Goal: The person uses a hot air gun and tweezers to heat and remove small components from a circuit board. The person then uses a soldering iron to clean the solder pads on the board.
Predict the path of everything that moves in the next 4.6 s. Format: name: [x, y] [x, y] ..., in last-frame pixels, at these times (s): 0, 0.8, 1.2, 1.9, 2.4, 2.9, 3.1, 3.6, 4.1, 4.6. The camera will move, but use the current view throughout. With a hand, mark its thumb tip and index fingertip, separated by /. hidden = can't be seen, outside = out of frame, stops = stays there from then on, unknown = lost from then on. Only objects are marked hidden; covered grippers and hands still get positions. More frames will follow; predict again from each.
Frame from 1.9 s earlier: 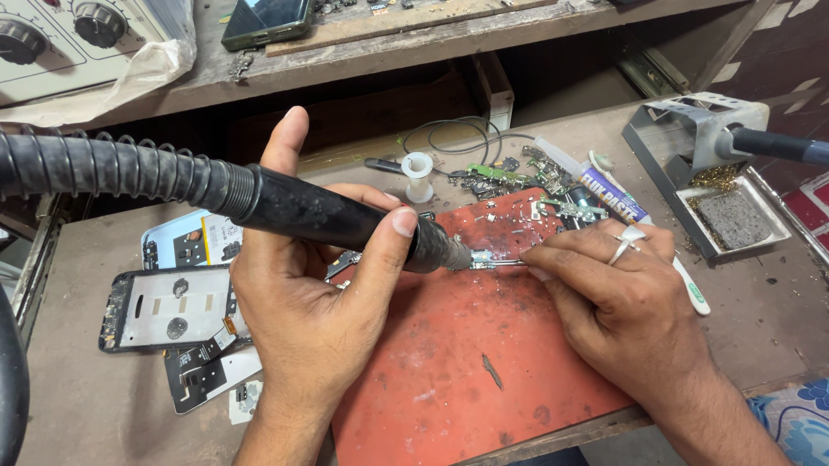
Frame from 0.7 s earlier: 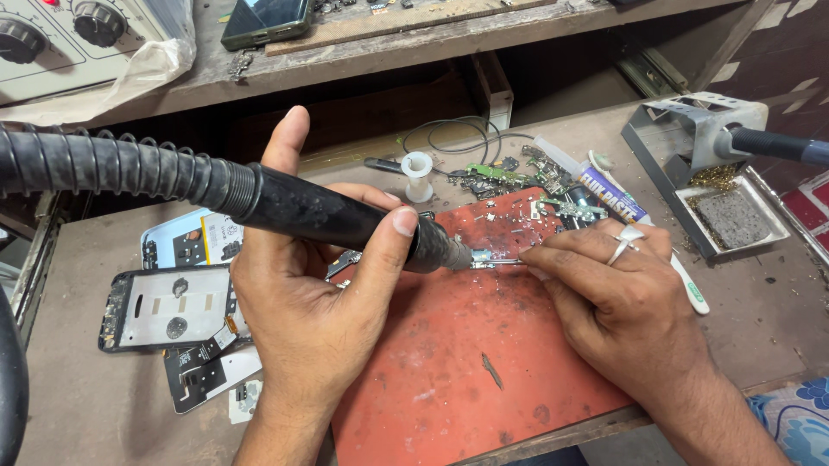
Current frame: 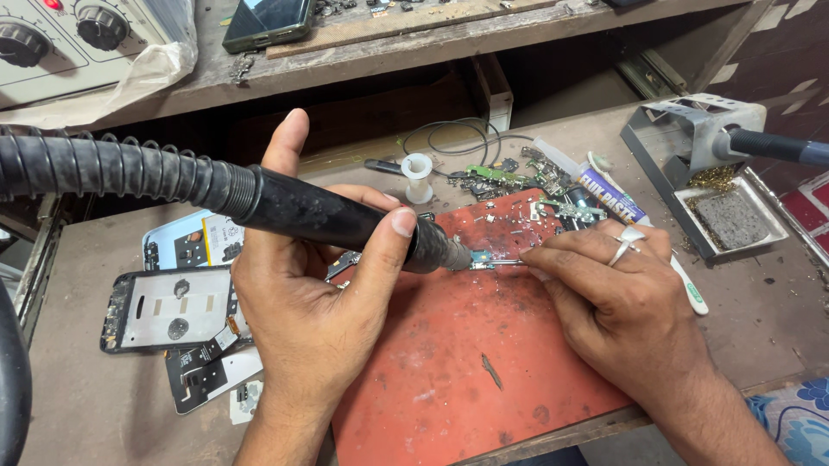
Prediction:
black hot air gun: [324, 217] [313, 216] [301, 214] [321, 217] [321, 217] [321, 217] [320, 218] [311, 217] [295, 218] [290, 217]
metal tweezers: [516, 263] [518, 257] [519, 257] [514, 262] [515, 262] [515, 263] [514, 262] [523, 251] [539, 239] [530, 271]
left hand: [398, 213]/[292, 116] [387, 212]/[276, 120] [377, 205]/[261, 116] [392, 213]/[285, 122] [395, 211]/[286, 117] [393, 212]/[289, 118] [393, 211]/[288, 119] [383, 209]/[270, 120] [366, 203]/[245, 131] [364, 204]/[243, 133]
right hand: [545, 276]/[531, 262] [549, 273]/[537, 255] [548, 272]/[537, 253] [542, 278]/[530, 261] [544, 277]/[529, 261] [543, 278]/[529, 261] [543, 277]/[528, 261] [551, 265]/[544, 248] [567, 251]/[560, 240] [552, 284]/[544, 269]

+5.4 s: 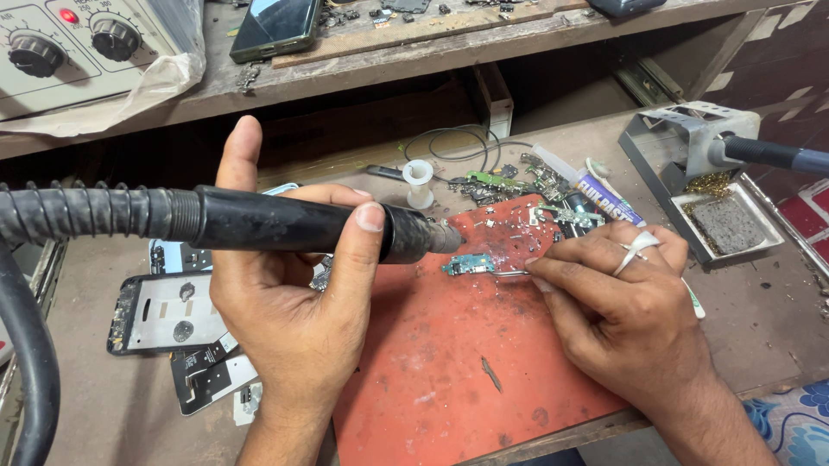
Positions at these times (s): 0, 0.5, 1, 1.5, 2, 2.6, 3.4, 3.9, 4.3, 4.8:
metal tweezers: [521, 273] [522, 272] [520, 269] [528, 266] [536, 259] [538, 260] [530, 269] stops
right hand: [543, 284]/[539, 275] [542, 283]/[538, 269] [542, 287]/[537, 274] [556, 279]/[551, 266] [557, 270]/[555, 259] [558, 270]/[554, 257] [552, 281]/[551, 274] [551, 275]/[550, 265] [550, 275]/[548, 270] [557, 273]/[554, 265]

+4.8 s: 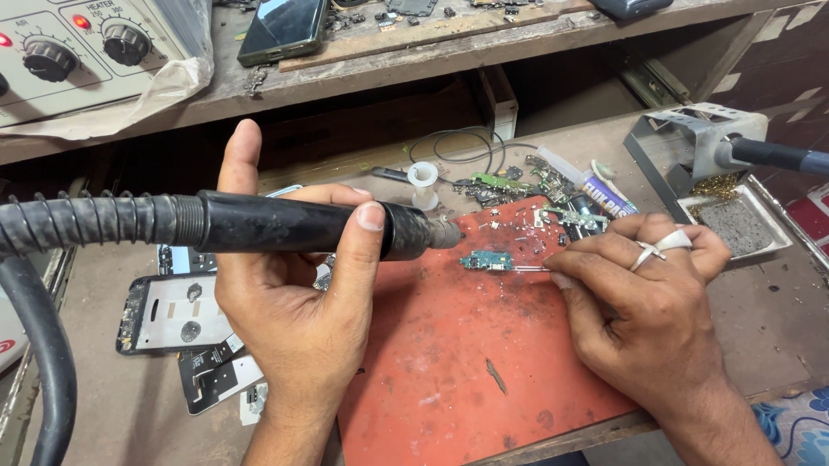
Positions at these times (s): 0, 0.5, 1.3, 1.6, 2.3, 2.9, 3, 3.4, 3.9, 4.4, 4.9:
black hot air gun: [293, 227] [293, 225] [316, 220] [315, 220] [315, 221] [324, 228] [323, 228] [323, 233] [348, 237] [276, 245] [186, 239]
metal tweezers: [538, 268] [556, 252] [576, 176] [584, 175] [673, 213] [636, 217] [639, 219] [646, 221] [645, 208] [661, 203] [666, 217]
small teal circuit board: [488, 261] [503, 237] [537, 170] [527, 177] [525, 178] [525, 178] [525, 178] [525, 178] [525, 178] [525, 178] hidden
left hand: [369, 208]/[244, 140] [367, 207]/[243, 140] [381, 208]/[275, 133] [379, 208]/[261, 131] [378, 205]/[261, 134] [394, 219]/[333, 169] [395, 222]/[338, 174] [410, 229]/[331, 189] [436, 238]/[353, 201] [378, 234]/[275, 207] [279, 216]/[154, 201]
right hand: [562, 275]/[559, 267] [583, 262]/[579, 256] [594, 182]/[594, 185] [599, 181]/[601, 183] [679, 236]/[672, 197] [643, 226]/[643, 204] [647, 226]/[646, 203] [649, 232]/[648, 208] [649, 233]/[656, 194] [652, 220]/[664, 196] [637, 218]/[651, 207]

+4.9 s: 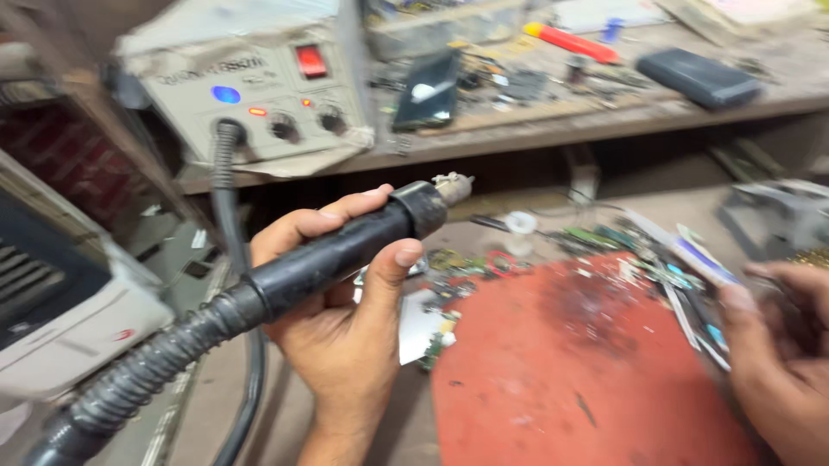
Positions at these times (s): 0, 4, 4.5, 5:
black hot air gun: [343, 251] [129, 114] [134, 112] [97, 95]
left hand: [410, 242]/[328, 220] [160, 128]/[108, 90] [163, 130]/[111, 92] [122, 108]/[88, 85]

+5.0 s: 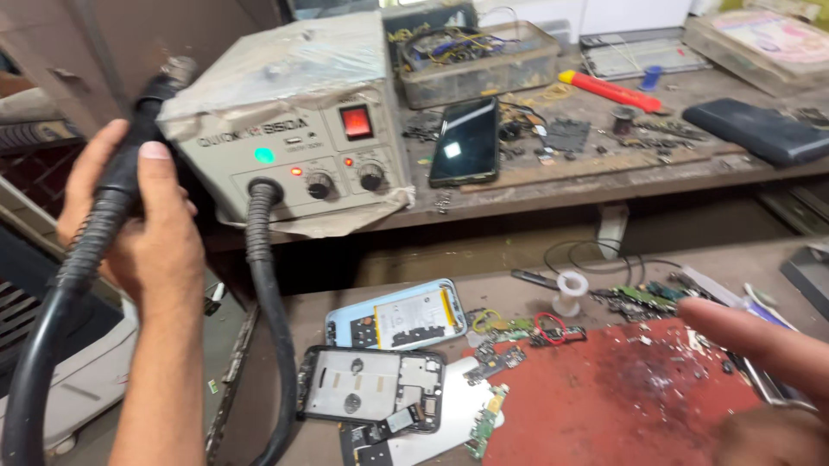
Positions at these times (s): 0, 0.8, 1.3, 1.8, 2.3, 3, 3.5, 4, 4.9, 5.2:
black hot air gun: [132, 149] [277, 200] [426, 252] [525, 287] [492, 302] [493, 306] [496, 306] stops
metal tweezers: hidden hidden outside [790, 365] [803, 361] [792, 361] stops
right hand: [822, 425]/[696, 345] outside outside [791, 376]/[787, 347] outside [823, 367]/[818, 356] [828, 377]/[812, 352] outside/[808, 351] outside/[803, 351] outside/[796, 350]

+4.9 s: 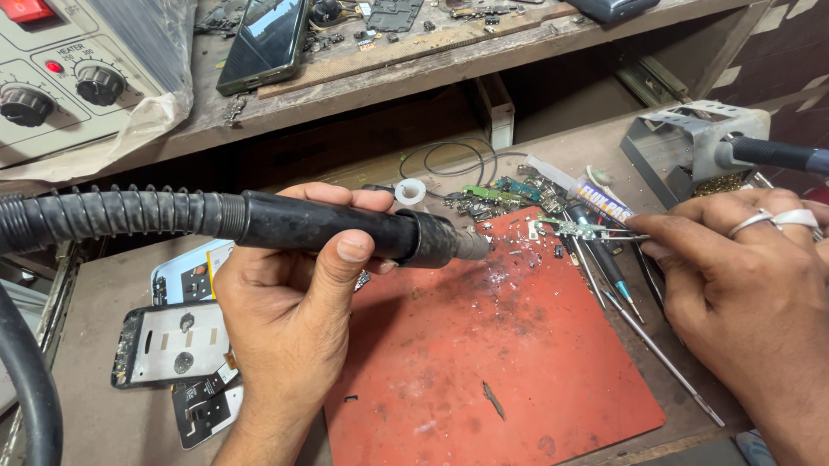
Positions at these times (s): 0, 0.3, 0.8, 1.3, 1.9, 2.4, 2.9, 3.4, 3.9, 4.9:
black hot air gun: [337, 230] [337, 230] [337, 229] [293, 218] [328, 224] [343, 228] [334, 228] [340, 231] [338, 229] [404, 167]
metal tweezers: [632, 236] [632, 235] [628, 234] [567, 265] [556, 280] [623, 231] [623, 238] [605, 238] [642, 234] [641, 266]
long green circuit board: [574, 229] [575, 230] [574, 227] [506, 270] [487, 281] stops
blue soldering iron: [786, 155] [786, 155] [786, 155] [786, 155] [786, 155] [786, 155] [786, 155] [786, 155] [786, 155] outside
left hand: [359, 231]/[344, 197] [359, 231]/[344, 196] [359, 231]/[344, 196] [309, 211]/[300, 182] [348, 219]/[334, 190] [364, 231]/[345, 196] [359, 230]/[336, 192] [361, 233]/[342, 195] [361, 231]/[339, 194] [461, 176]/[424, 139]
right hand: [663, 244]/[642, 220] [663, 247]/[637, 220] [660, 247]/[638, 228] [605, 272]/[580, 250] [593, 288]/[567, 265] [630, 238]/[626, 214] [627, 245]/[635, 227] [632, 256]/[619, 239] [654, 242]/[654, 225] [811, 151]/outside

